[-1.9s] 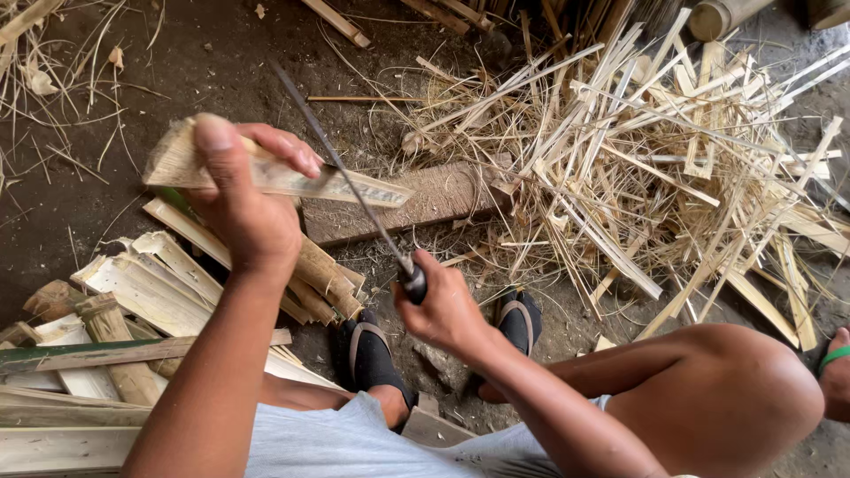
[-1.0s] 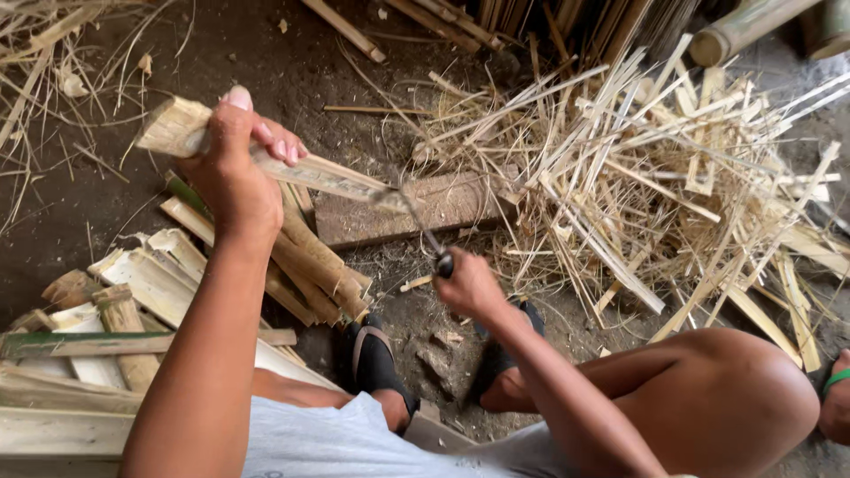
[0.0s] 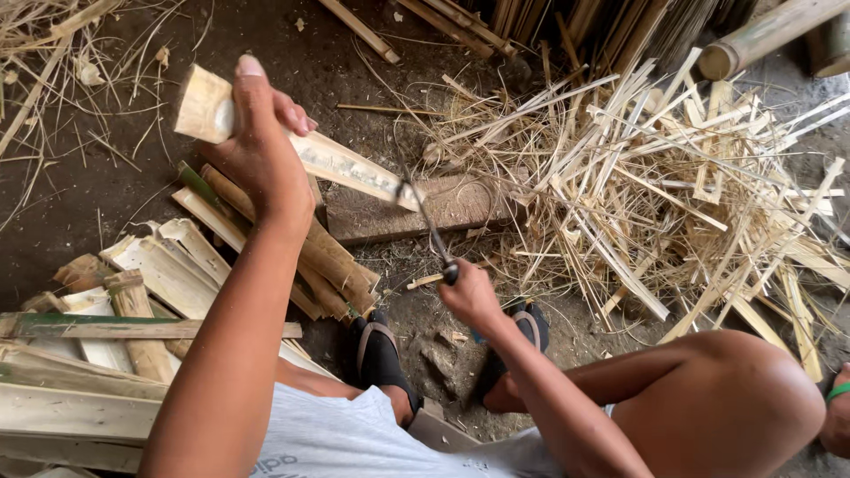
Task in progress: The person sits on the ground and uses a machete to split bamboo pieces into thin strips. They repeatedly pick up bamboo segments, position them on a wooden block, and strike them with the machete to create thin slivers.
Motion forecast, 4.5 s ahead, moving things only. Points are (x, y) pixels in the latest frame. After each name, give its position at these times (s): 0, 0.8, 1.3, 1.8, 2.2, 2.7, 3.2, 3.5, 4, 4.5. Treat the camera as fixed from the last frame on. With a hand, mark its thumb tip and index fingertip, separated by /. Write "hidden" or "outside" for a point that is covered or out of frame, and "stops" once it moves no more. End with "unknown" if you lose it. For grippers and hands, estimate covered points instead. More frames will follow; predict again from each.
machete with dark handle: (422, 212) (406, 168) (413, 166) (434, 194) (440, 212) (464, 211) (389, 238) stops
wide tan bamboo slat: (303, 149) (354, 102) (342, 88) (344, 94) (351, 85) (352, 92) (207, 225) (247, 215) stops
green-backed curved bamboo slat: (215, 223) (215, 223) (215, 223) (215, 223) (215, 223) (215, 223) (215, 223) (215, 223) (215, 223) (155, 276)
left hand: (249, 65)/(275, 113) (366, 104)/(315, 50) (359, 76)/(278, 41) (325, 37)/(249, 7) (379, 67)/(347, 61) (373, 85)/(370, 105) (283, 252)/(265, 259) (272, 252)/(260, 254) (280, 314)/(282, 314) (295, 302)/(296, 296)
right hand: (446, 284)/(448, 281) (443, 281)/(453, 276) (438, 276)/(445, 272) (450, 274)/(455, 273) (454, 278)/(455, 271) (453, 265)/(457, 267) (412, 297)/(421, 291) (404, 295)/(413, 295) stops

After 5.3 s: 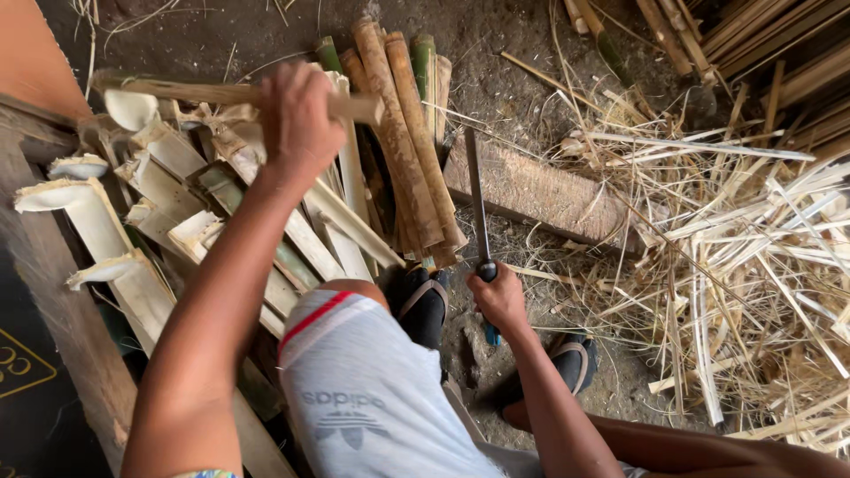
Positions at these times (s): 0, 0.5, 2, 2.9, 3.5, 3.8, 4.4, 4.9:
machete with dark handle: (479, 215) (508, 191) (651, 94) (650, 125) (657, 133) (707, 145) (620, 84) (522, 167)
narrow bamboo slat: (239, 96) (430, 45) (602, 183) (631, 194) (647, 186) (654, 189) (646, 153) (624, 83)
cup-shaped white bamboo node: (130, 106) (469, 122) (709, 121) stops
left hand: (322, 108)/(324, 100) outside (567, 203)/(552, 194) (593, 205)/(584, 193) (596, 198)/(579, 199) (581, 195)/(568, 186) (502, 164)/(495, 155) (585, 77)/(550, 83)
right hand: (470, 276)/(477, 280) (504, 251)/(516, 249) (576, 260)/(590, 228) (592, 277)/(610, 232) (606, 266)/(636, 263) (639, 290)/(675, 290) (598, 220)/(606, 215) (519, 225)/(536, 217)

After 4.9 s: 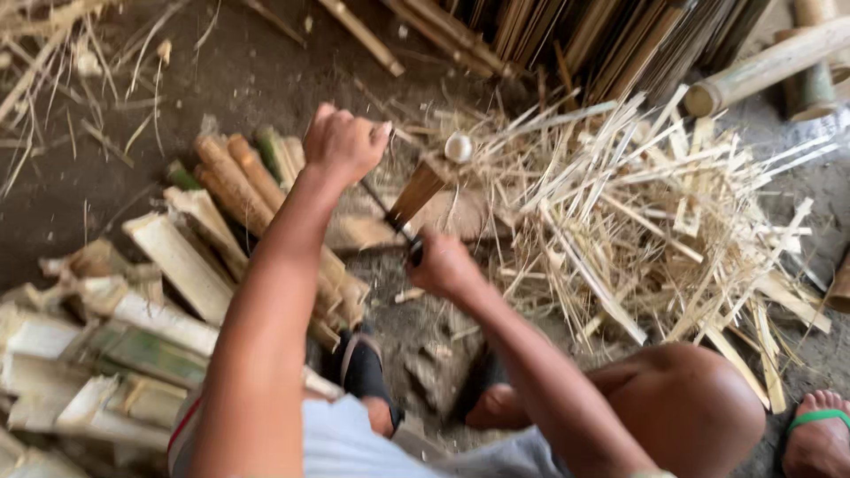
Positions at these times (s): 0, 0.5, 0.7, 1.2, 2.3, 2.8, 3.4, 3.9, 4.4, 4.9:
machete with dark handle: (385, 210) (385, 188) (365, 186) (350, 182) (408, 209) (412, 211) (534, 227) (430, 231) (365, 230) (381, 214)
narrow bamboo slat: (382, 139) (366, 145) (352, 161) (337, 168) (366, 136) (367, 155) (321, 177) (368, 203) (381, 209) (358, 202)
thin bamboo sliver: (420, 190) (433, 155) hidden hidden (506, 149) (533, 159) (613, 159) (629, 125) stops
left hand: (390, 120)/(370, 134) (347, 108)/(365, 120) (341, 149)/(355, 147) (305, 143)/(318, 146) (356, 135)/(374, 134) (359, 134)/(375, 134) (288, 126)/(285, 140) (340, 187)/(337, 203) (328, 197)/(329, 202) (316, 183)/(316, 194)
right hand: (408, 257)/(419, 242) (397, 245)/(402, 235) (395, 264)/(408, 248) (400, 271)/(405, 249) (421, 263)/(425, 252) (423, 276)/(430, 262) (504, 254)/(510, 261) (445, 291)/(454, 283) (408, 304)/(419, 280) (428, 282)/(433, 276)

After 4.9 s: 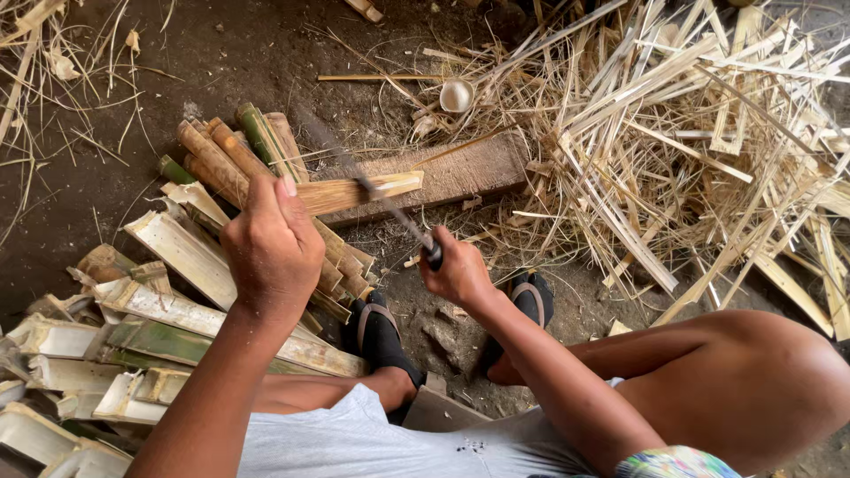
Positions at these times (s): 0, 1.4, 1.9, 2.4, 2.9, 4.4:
machete with dark handle: (375, 193) (424, 208) (447, 207) (366, 188) (367, 175) (450, 195)
narrow bamboo slat: (339, 194) (340, 194) (340, 179) (364, 176) (348, 162) (341, 159)
left hand: (286, 179)/(290, 191) (281, 188)/(278, 204) (290, 139)/(308, 142) (333, 161)/(317, 169) (312, 152)/(289, 152) (281, 129)/(274, 146)
right hand: (433, 259)/(438, 252) (461, 252)/(467, 242) (470, 269)/(478, 262) (421, 284)/(431, 266) (433, 268)/(439, 254) (469, 252)/(474, 243)

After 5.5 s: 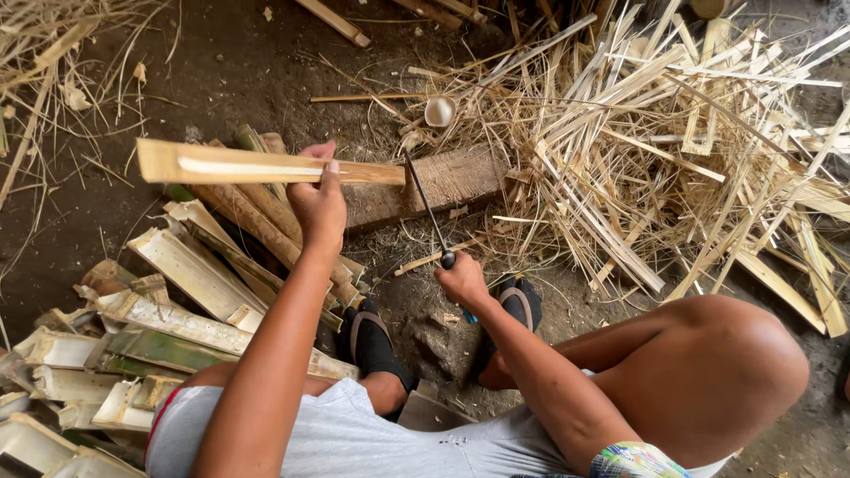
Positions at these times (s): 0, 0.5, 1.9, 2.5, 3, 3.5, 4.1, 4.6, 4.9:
machete with dark handle: (429, 212) (377, 215) (415, 197) (381, 187) (423, 213) (413, 198) (378, 185) (397, 205) (404, 185)
narrow bamboo slat: (272, 167) (302, 182) (299, 163) (296, 163) (306, 151) (320, 143) (268, 129) (307, 139) (316, 125)
left hand: (335, 163)/(334, 153) (197, 147)/(236, 167) (198, 120)/(254, 157) (226, 119)/(270, 156) (260, 108)/(273, 127) (287, 107)/(285, 115) (240, 101)/(245, 112) (268, 95)/(268, 104) (279, 92)/(260, 84)
right hand: (443, 272)/(448, 270) (405, 270)/(409, 264) (433, 249)/(437, 241) (432, 267)/(435, 262) (445, 273)/(448, 273) (438, 253)/(442, 254) (412, 257)/(420, 250) (429, 255)/(435, 251) (429, 259)/(435, 255)

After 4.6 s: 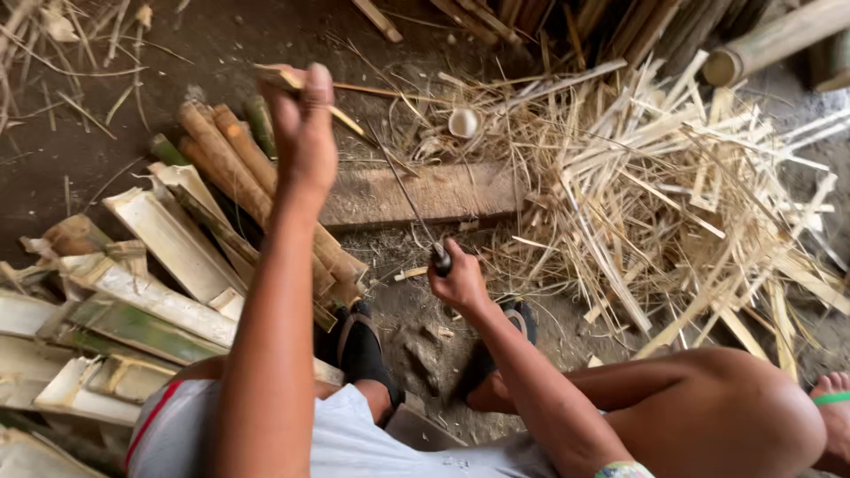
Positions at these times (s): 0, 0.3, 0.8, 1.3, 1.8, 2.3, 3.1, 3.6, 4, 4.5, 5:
machete with dark handle: (409, 199) (420, 180) (401, 179) (427, 189) (427, 201) (431, 195) (436, 171) (513, 125) (472, 130) (486, 113) (490, 124)
narrow bamboo slat: (340, 117) (352, 103) (328, 85) (294, 113) (183, 211) (375, 162) stops
green-backed curved bamboo slat: (219, 232) (219, 232) (219, 232) (219, 232) (219, 232) (206, 250) (324, 77) (375, 101) (406, 138) (462, 172) (471, 172)
left hand: (313, 63)/(307, 73) (329, 62)/(304, 49) (307, 45)/(240, 32) (340, 103)/(316, 101) (226, 194)/(203, 178) (243, 277)/(250, 272) (363, 65)/(311, 40) (376, 116)/(370, 111) (437, 170)/(409, 142) (465, 195)/(447, 163) (473, 198)/(447, 169)
right hand: (436, 254)/(442, 251) (436, 259)/(442, 255) (426, 249)/(435, 245) (431, 256)/(437, 252) (426, 262)/(432, 264) (424, 258)/(431, 259) (443, 237)/(453, 228) (503, 223)/(513, 210) (489, 238)/(496, 226) (499, 257)/(499, 226) (504, 258)/(507, 223)

